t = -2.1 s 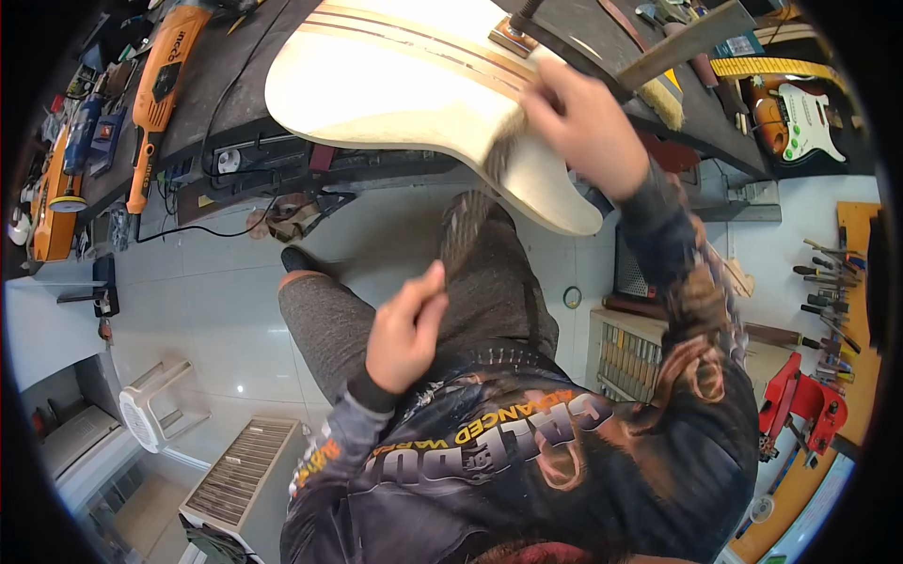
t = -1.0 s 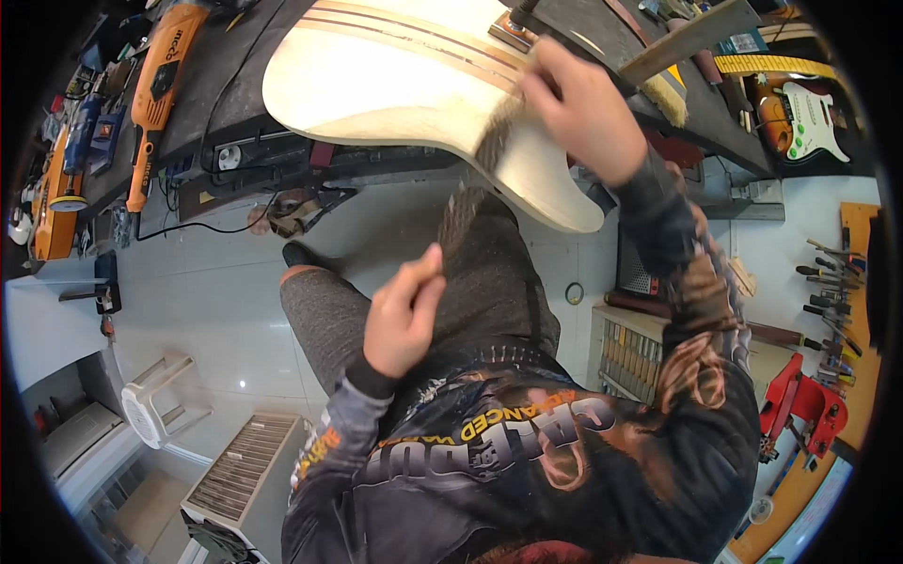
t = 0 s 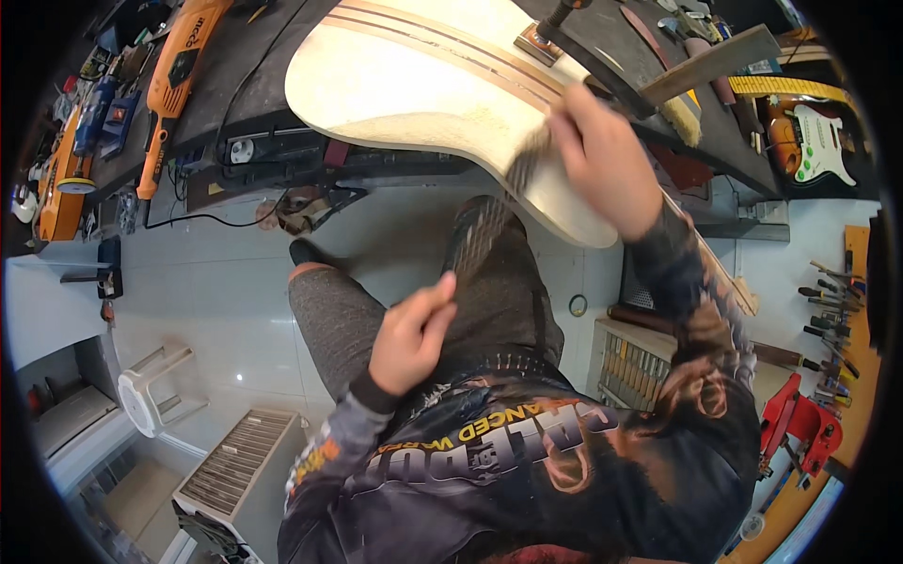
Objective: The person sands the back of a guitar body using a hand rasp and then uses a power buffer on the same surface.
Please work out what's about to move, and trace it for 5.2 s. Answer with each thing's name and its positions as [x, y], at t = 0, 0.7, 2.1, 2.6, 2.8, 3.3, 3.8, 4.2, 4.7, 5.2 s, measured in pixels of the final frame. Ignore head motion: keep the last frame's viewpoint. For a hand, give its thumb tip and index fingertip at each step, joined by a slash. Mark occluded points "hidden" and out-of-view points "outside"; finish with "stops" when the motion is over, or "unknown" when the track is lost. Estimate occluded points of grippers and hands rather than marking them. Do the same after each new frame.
metal lattice saw rasp: [499, 206] [500, 236] [485, 231] [452, 147] [477, 225] [451, 189] [421, 121] [407, 120] [425, 184] [404, 179]
left hand: [450, 313]/[451, 281] [443, 338]/[446, 308] [436, 311]/[439, 286] [434, 273]/[430, 239] [441, 322]/[439, 286] [428, 300]/[426, 268] [416, 250]/[407, 213] [411, 257]/[400, 220] [408, 288]/[399, 252] [397, 290]/[387, 256]
right hand: [552, 120]/[567, 119] [560, 156]/[573, 151] [522, 106]/[534, 103] [500, 61]/[515, 62] [517, 118]/[531, 114] [490, 87]/[507, 88] [444, 32]/[461, 31] [432, 33]/[451, 31] [445, 79]/[460, 76] [417, 64]/[432, 60]

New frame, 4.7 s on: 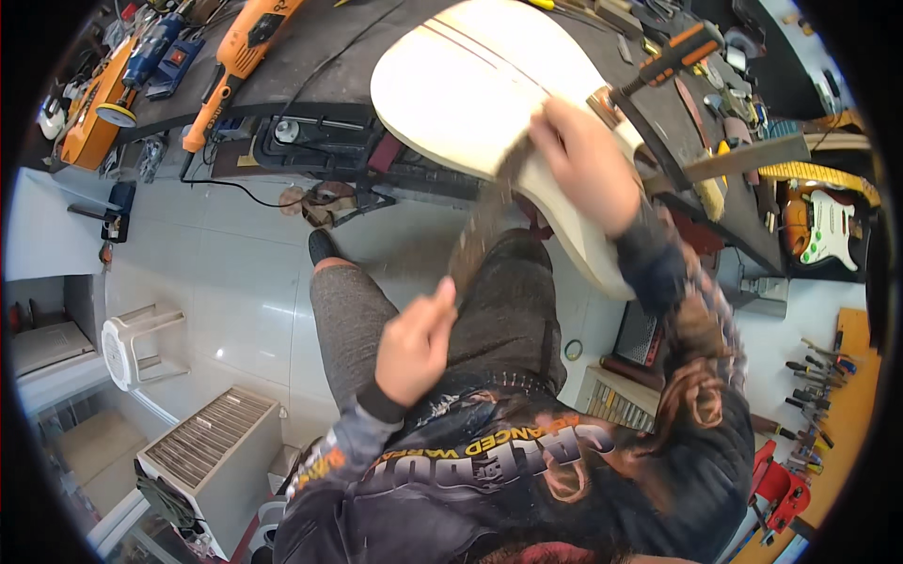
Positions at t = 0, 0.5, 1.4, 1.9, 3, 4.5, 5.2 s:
metal lattice saw rasp: [490, 209] [471, 199] [429, 130] [440, 189] [433, 192] [488, 227] [504, 192]
left hand: [446, 301]/[448, 266] [435, 301]/[435, 266] [412, 256]/[406, 221] [417, 290]/[413, 255] [409, 296]/[405, 268] [445, 307]/[448, 274] [462, 289]/[466, 258]
right hand: [530, 116]/[543, 116] [510, 94]/[522, 95] [462, 53]/[479, 54] [469, 85]/[488, 85] [457, 91]/[472, 88] [532, 129]/[545, 129] [551, 107]/[564, 109]

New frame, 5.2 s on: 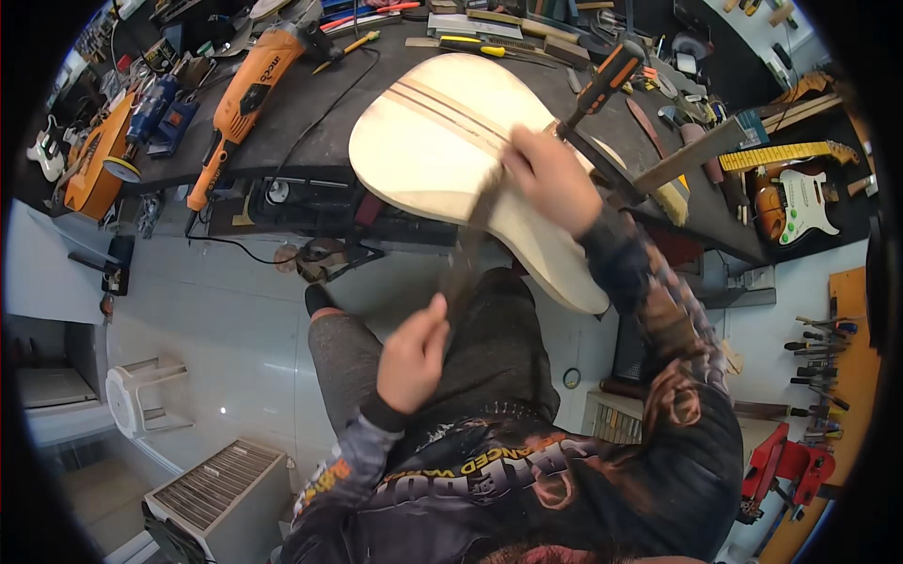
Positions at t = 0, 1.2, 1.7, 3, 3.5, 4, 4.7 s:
metal lattice saw rasp: [473, 234] [504, 285] [502, 258] [506, 249] [505, 294] [506, 207] [509, 244]
left hand: [446, 326]/[446, 298] [465, 355]/[467, 327] [459, 345]/[462, 319] [470, 338]/[472, 310] [463, 368]/[462, 337] [470, 314]/[467, 275] [470, 336]/[470, 295]
right hand: [505, 152]/[517, 151] [541, 198]/[555, 197] [545, 184]/[554, 181] [546, 172]/[557, 170] [546, 206]/[557, 205] [544, 146]/[554, 147] [549, 173]/[557, 168]

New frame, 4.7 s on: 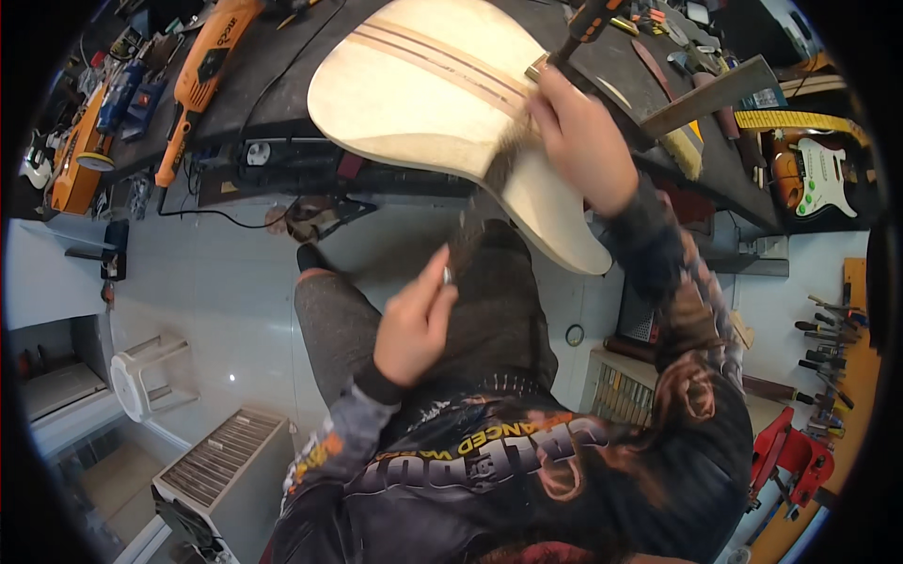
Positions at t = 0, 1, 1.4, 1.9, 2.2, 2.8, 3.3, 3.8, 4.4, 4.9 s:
metal lattice saw rasp: [487, 193] [504, 256] [502, 255] [472, 158] [482, 210] [476, 211] [479, 212] [451, 143] [462, 209] [418, 136]
left hand: [449, 297]/[446, 251] [454, 338]/[454, 294] [456, 335]/[454, 289] [448, 273]/[440, 225] [451, 307]/[445, 258] [444, 306]/[435, 258] [446, 304]/[439, 253] [433, 259]/[421, 208] [429, 302]/[422, 256] [412, 253]/[394, 204]
right hand: [529, 112]/[539, 106] [552, 155]/[564, 151] [549, 153]/[562, 150] [517, 78]/[530, 77] [526, 103]/[537, 101] [516, 110]/[526, 109] [526, 113]/[537, 111] [490, 61]/[505, 57] [496, 100]/[506, 97] [449, 53]/[463, 50]

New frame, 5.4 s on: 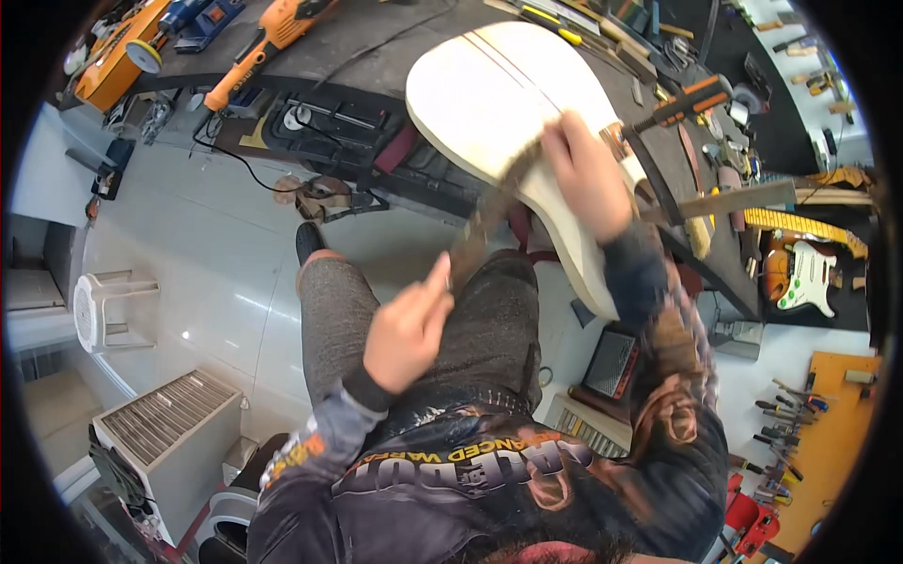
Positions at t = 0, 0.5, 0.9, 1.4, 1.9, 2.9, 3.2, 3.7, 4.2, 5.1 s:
metal lattice saw rasp: [494, 210] [484, 196] [303, 152] [265, 199] [262, 204] [226, 250] [249, 233] [255, 228] [263, 219] [274, 212]
yellow-handled paintbrush: [701, 228] [701, 228] [701, 228] [692, 194] [711, 214] [552, 131] [354, 103] [639, 229] [379, 101] [395, 103]
left hand: [444, 292]/[447, 243] [433, 288]/[434, 241] [324, 237]/[316, 211] [301, 247]/[291, 236] [295, 242]/[287, 234] [258, 271]/[257, 274] [275, 256]/[274, 257] [281, 254]/[279, 252] [290, 253]/[286, 248] [296, 248]/[293, 244]
right hand: [544, 118]/[553, 118] [530, 110]/[542, 111] [602, 140]/[602, 132] [681, 185]/[702, 196] [717, 202]/[726, 207] [506, 129]/[505, 106] [334, 109]/[326, 89] [632, 210]/[640, 199] [367, 106]/[375, 86] [373, 93]/[387, 68]

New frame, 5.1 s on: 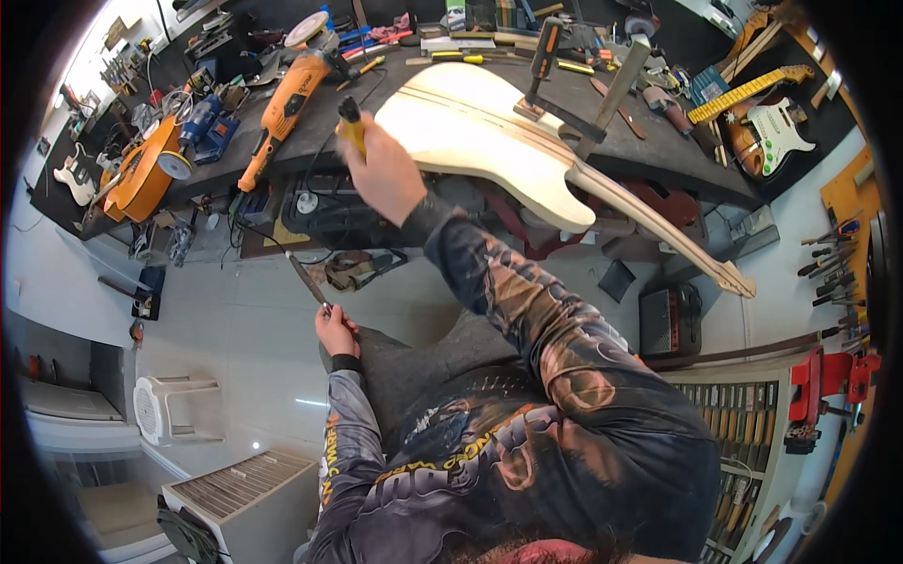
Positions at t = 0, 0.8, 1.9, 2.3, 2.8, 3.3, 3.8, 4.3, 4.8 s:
metal lattice saw rasp: [308, 281] [306, 279] [303, 288] [305, 283] [287, 304] [381, 229] [512, 208] [512, 209] [514, 239]
yellow-handled paintbrush: [361, 147] [359, 147] [472, 126] [416, 167] [668, 153] [635, 116] [611, 108] stops
left hand: [334, 305]/[331, 303] [335, 304]/[332, 303] [328, 309]/[326, 307] [331, 307]/[331, 307] [315, 333]/[318, 331] [391, 307]/[377, 286] [482, 286]/[480, 264] [483, 282]/[479, 254] [481, 305]/[481, 279]
right hand: [347, 146]/[350, 130] [342, 149]/[347, 137] [474, 137]/[474, 120] [406, 176]/[399, 165] [690, 121]/[683, 122] [651, 125]/[648, 120] [520, 126]/[504, 123] [530, 129]/[508, 128] [531, 149]/[515, 151]

